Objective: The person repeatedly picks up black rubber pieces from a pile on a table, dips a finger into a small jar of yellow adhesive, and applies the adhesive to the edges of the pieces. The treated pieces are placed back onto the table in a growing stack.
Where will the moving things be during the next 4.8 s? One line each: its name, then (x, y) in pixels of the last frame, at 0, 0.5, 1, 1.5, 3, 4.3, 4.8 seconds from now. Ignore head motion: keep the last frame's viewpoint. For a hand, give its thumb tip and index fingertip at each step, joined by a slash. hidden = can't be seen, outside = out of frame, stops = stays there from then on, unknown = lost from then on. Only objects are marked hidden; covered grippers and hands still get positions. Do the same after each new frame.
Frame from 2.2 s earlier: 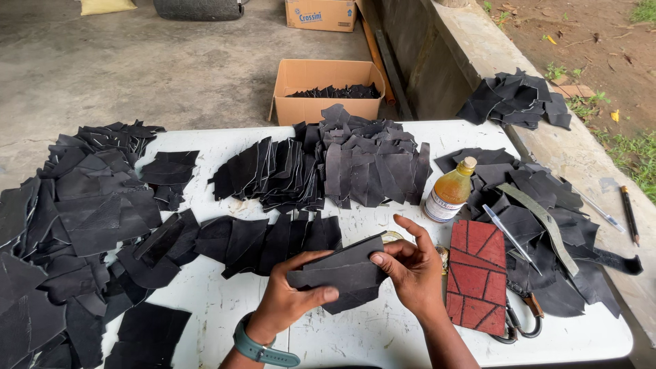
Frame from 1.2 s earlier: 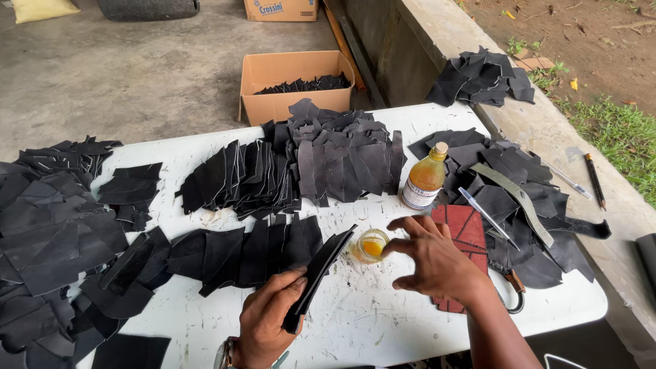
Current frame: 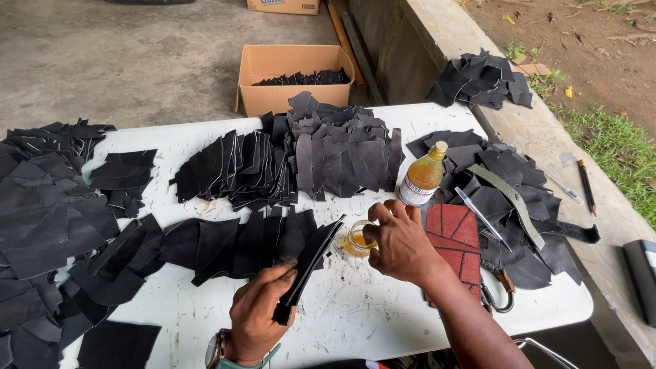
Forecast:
bunch of black rubber pieces: (311, 264) (316, 263) (316, 264) (317, 265) (307, 265) (323, 258) (315, 254)
left hand: (294, 281)/(291, 276) (300, 283)/(298, 275) (297, 283)/(295, 275) (303, 284)/(298, 276) (296, 276)/(288, 277) (305, 277)/(306, 260) (299, 276)/(300, 250)
right hand: (374, 253)/(367, 239) (361, 279)/(355, 220) (363, 276)/(350, 238) (349, 287)/(331, 248) (375, 259)/(356, 240) (352, 296)/(330, 257) (353, 342)/(350, 276)

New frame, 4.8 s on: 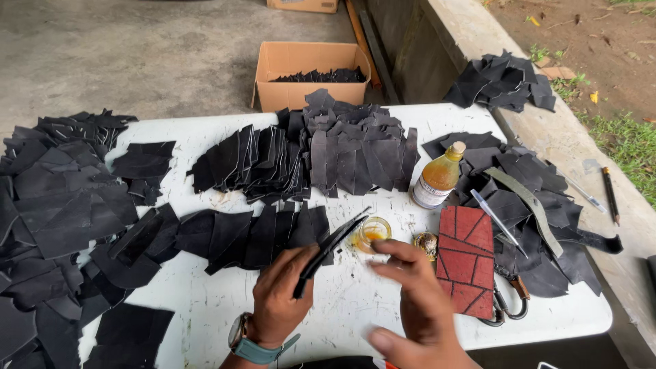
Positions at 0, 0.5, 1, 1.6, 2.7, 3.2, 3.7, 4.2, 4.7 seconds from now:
bunch of black rubber pieces: (328, 248) (319, 242) (300, 236) (313, 250) (318, 250) (318, 249) (322, 253) stops
left hand: (311, 269)/(313, 243) (307, 259)/(304, 240) (290, 251)/(285, 236) (297, 267)/(299, 244) (306, 268)/(306, 247) (305, 267)/(306, 245) (312, 272)/(311, 250) stops
right hand: (367, 336)/(366, 270) outside (351, 349)/(348, 304) (381, 249)/(382, 235) (341, 289)/(330, 241) (335, 313)/(323, 275) (340, 302)/(324, 260) (344, 307)/(329, 258) (336, 303)/(332, 251)

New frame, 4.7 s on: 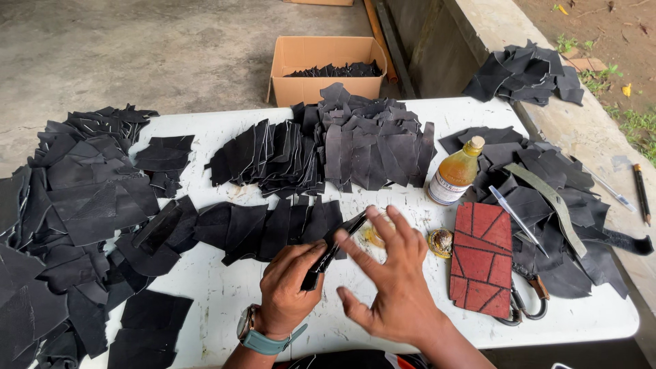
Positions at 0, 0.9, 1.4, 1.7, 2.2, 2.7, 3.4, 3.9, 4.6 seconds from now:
bunch of black rubber pieces: (331, 247) (340, 252) (351, 251) (352, 249) (346, 249) (238, 222) (180, 238) (172, 237) (172, 237)
left hand: (321, 263)/(321, 244) (318, 263)/(315, 251) (316, 263)/(313, 254) (317, 262)/(317, 252) (311, 263)/(314, 251) (220, 233)/(217, 222) (218, 227)/(221, 206) (237, 191)/(223, 168) (227, 156)/(226, 153)
right hand: (347, 293)/(344, 242) (347, 292)/(348, 254) (381, 258)/(390, 218) (363, 273)/(367, 233) (359, 279)/(363, 234) (429, 246)/(456, 198) (431, 249)/(465, 202) (418, 253)/(445, 205) (412, 254)/(441, 206)

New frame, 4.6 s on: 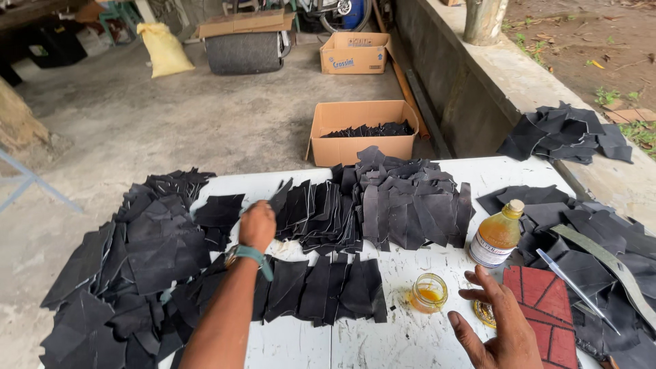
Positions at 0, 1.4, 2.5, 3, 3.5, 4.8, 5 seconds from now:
bunch of black rubber pieces: (277, 200) (384, 287) (395, 318) (399, 319) (390, 306) stops
left hand: (268, 205)/(267, 203) (369, 286)/(355, 297) (373, 312)/(355, 300) (375, 316)/(371, 300) (366, 317)/(355, 316) (372, 315)/(365, 319) (373, 315)/(364, 321)
right hand: (452, 317)/(482, 267) (428, 276)/(468, 238) (427, 297)/(464, 257) (430, 306)/(451, 250) (437, 326)/(424, 298) (444, 340)/(430, 281) (439, 347)/(422, 297)

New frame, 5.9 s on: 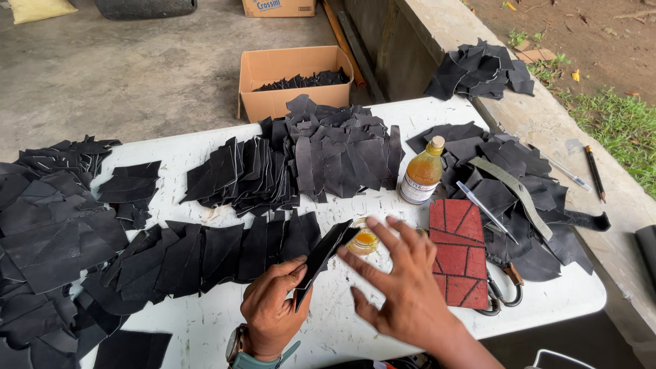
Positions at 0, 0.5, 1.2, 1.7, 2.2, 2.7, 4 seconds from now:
right hand: (354, 287)/(342, 248) (342, 298)/(329, 259) (378, 252)/(370, 237) (372, 256)/(369, 230) (359, 287)/(345, 241) (349, 291)/(334, 256) (345, 283)/(330, 249)

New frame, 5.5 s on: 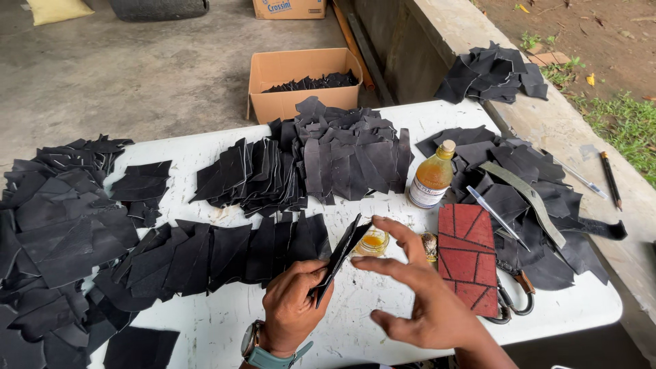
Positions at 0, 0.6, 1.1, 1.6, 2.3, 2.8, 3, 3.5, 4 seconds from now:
right hand: (376, 318)/(356, 266) (350, 326)/(327, 290) (350, 311)/(336, 275) (351, 315)/(326, 290) (351, 304)/(345, 254) (355, 317)/(334, 296) (353, 306)/(329, 275) (348, 318)/(332, 279) (367, 285)/(353, 252)

